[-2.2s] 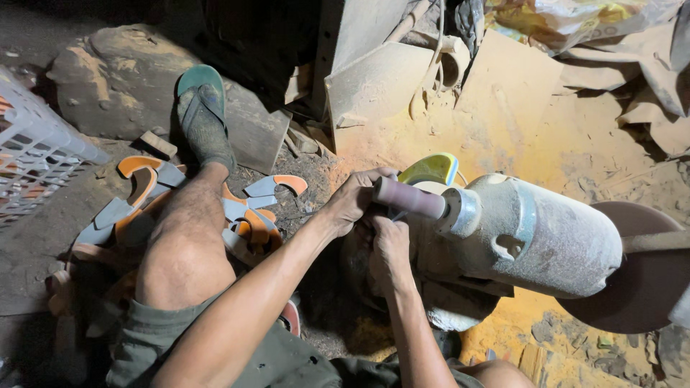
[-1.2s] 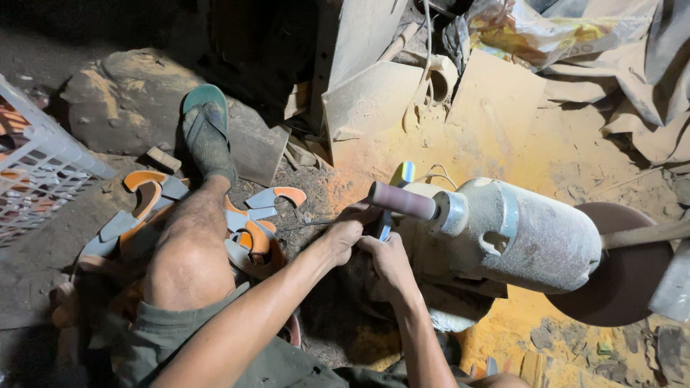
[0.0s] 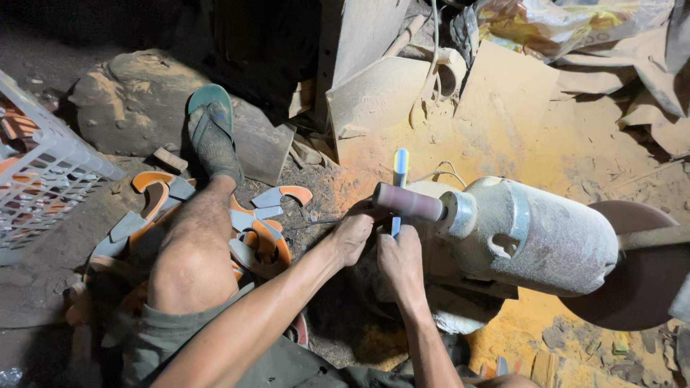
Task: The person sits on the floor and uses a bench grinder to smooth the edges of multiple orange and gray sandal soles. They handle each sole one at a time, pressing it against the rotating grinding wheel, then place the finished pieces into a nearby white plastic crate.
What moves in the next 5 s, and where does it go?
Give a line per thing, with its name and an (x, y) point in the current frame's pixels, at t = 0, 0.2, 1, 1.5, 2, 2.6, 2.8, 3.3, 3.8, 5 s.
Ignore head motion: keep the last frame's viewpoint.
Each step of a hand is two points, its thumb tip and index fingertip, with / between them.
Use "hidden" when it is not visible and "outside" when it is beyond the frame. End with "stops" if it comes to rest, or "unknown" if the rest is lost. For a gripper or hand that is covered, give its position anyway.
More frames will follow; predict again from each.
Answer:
yellow and gray curved piece with blue edge: (399, 183) (394, 218) (387, 236) (391, 231) (395, 224) (388, 241) (388, 251) (394, 232) (394, 226) (387, 224)
left hand: (387, 208)/(397, 208) (378, 224)/(388, 216) (349, 204)/(353, 200) (389, 207)/(397, 197) (390, 191)/(391, 195) (388, 206)/(398, 202) (383, 224)/(392, 215) (390, 210)/(398, 202) (390, 191)/(399, 189) (377, 184)/(387, 178)
right hand: (386, 234)/(385, 249) (372, 245)/(372, 250) (403, 251)/(388, 247) (370, 233)/(372, 247) (375, 228)/(378, 247) (369, 238)/(371, 252) (366, 250)/(367, 265) (372, 235)/(371, 250) (376, 231)/(373, 247) (371, 223)/(372, 233)

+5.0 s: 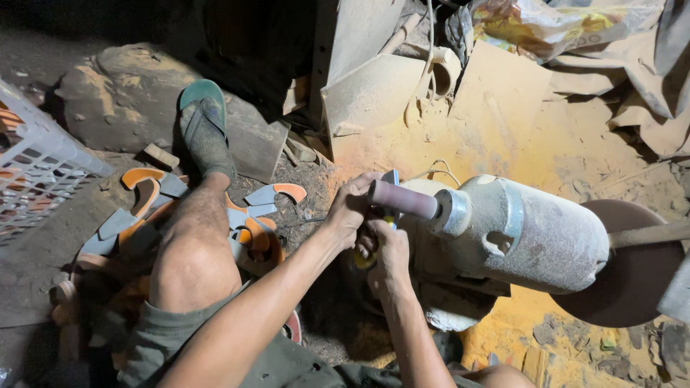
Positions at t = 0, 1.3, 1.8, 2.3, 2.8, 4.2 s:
yellow and gray curved piece with blue edge: (387, 222) (393, 221) (390, 249) (384, 261) (388, 236) (385, 263)
left hand: (378, 183)/(388, 176) (387, 184)/(394, 186) (387, 219)/(398, 228) (378, 221)/(387, 229) (386, 192)/(397, 192) (389, 219)/(401, 233)
right hand: (372, 221)/(372, 231) (381, 227)/(389, 245) (374, 264)/(382, 271) (396, 229)/(377, 257) (394, 222)/(386, 234) (399, 240)/(380, 258)

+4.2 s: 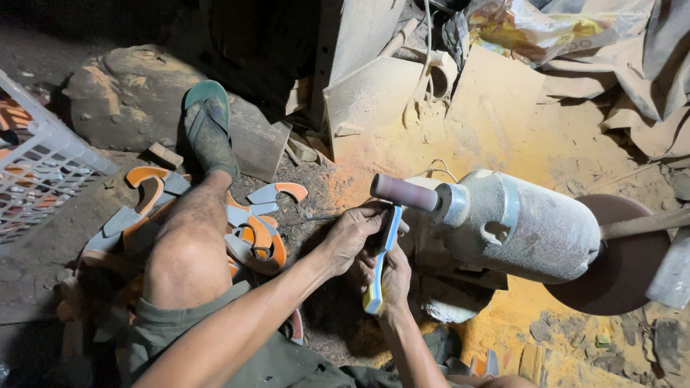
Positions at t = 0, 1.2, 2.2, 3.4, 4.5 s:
yellow and gray curved piece with blue edge: (383, 257) (391, 253) (385, 240) (370, 321) (482, 356)
red-orange and gray curved piece: (295, 324) (295, 324) (295, 324) (295, 324) (375, 274)
left hand: (387, 213)/(399, 227) (387, 206)/(393, 215) (378, 193)/(388, 195) (325, 284)/(329, 269) (369, 256)/(378, 243)
right hand: (397, 235)/(378, 252) (408, 220)/(397, 233) (392, 218)/(378, 236) (372, 328)/(375, 316) (352, 292)/(351, 285)

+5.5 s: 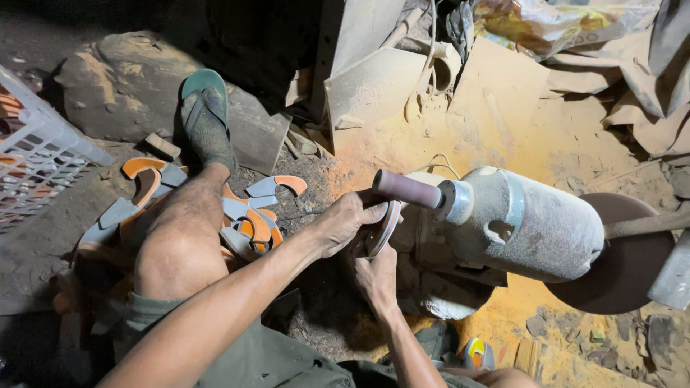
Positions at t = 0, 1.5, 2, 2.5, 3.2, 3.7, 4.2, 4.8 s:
red-orange and gray curved piece: (386, 228) (394, 205) (386, 221) (393, 231) (384, 218) (394, 174) (385, 221) (377, 233)
left hand: (391, 206)/(400, 207) (389, 166)/(394, 172) (384, 200)/(392, 197) (390, 213)/(399, 215) (381, 190)/(388, 187) (385, 155)/(386, 162) (379, 192)/(387, 187) (378, 208)/(383, 205)
right hand: (366, 253)/(364, 245) (377, 222)/(380, 238) (365, 244)/(367, 240) (357, 257)/(353, 255) (351, 240)/(351, 243) (371, 215)/(367, 224) (354, 241)/(352, 246) (322, 246)/(322, 239)

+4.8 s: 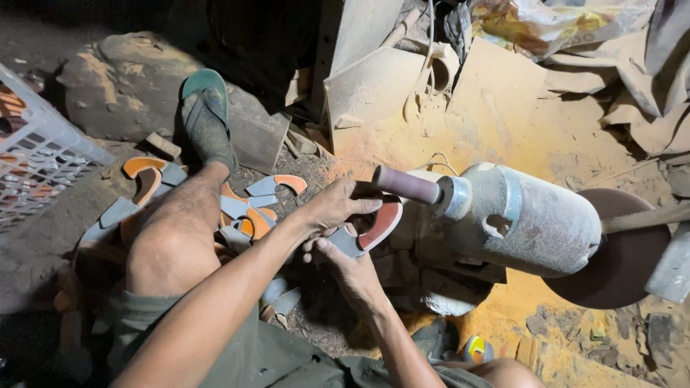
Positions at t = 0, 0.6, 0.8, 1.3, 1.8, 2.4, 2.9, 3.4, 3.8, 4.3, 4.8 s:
red-orange and gray curved piece: (376, 230) (388, 201) (385, 198) (379, 217) (380, 232) (394, 234) (394, 229) (394, 209) (394, 208) (394, 231) (388, 237)
left hand: (377, 205)/(382, 202) (377, 160)/(377, 171) (378, 155)/(379, 164) (376, 183)/(387, 181) (380, 200)/(389, 199) (382, 204)/(397, 211) (382, 196)/(396, 192) (384, 161)/(393, 156) (386, 158)/(398, 155) (380, 200)/(396, 201) (381, 203)/(398, 202)
right hand: (321, 243)/(321, 237) (353, 215)/(349, 220) (357, 209)/(354, 217) (338, 231)/(338, 231) (341, 251)/(342, 244) (411, 246)/(406, 247) (407, 233)/(399, 249) (401, 215)/(391, 218) (401, 214)/(392, 219) (408, 240)/(400, 250) (398, 247)/(388, 259)

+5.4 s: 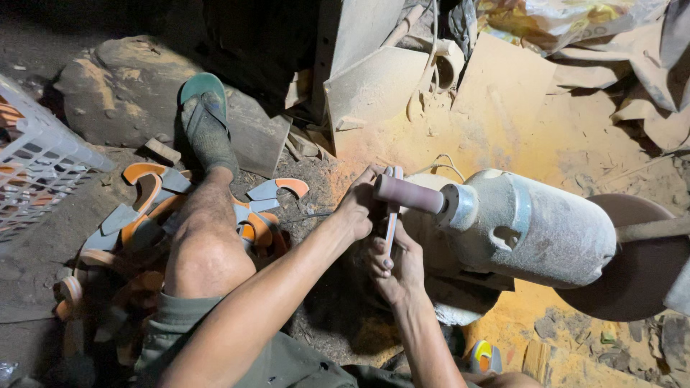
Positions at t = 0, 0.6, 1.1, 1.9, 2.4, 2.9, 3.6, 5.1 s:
red-orange and gray curved piece: (391, 220) (392, 215) (396, 248) (384, 249) (381, 248) (382, 249) (398, 210) (399, 210)
left hand: (387, 169)/(392, 177) (389, 164)/(395, 166) (392, 214)/(405, 211) (385, 207)/(398, 222) (383, 202)/(397, 203) (380, 213)/(397, 212) (382, 203)/(391, 198) (379, 202)/(391, 200)
right hand: (399, 222)/(387, 226) (397, 221)/(389, 228) (406, 256)/(390, 263) (395, 230)/(377, 231) (390, 218)/(378, 230) (395, 225)/(373, 235) (373, 228)/(374, 235) (378, 237)/(378, 247)

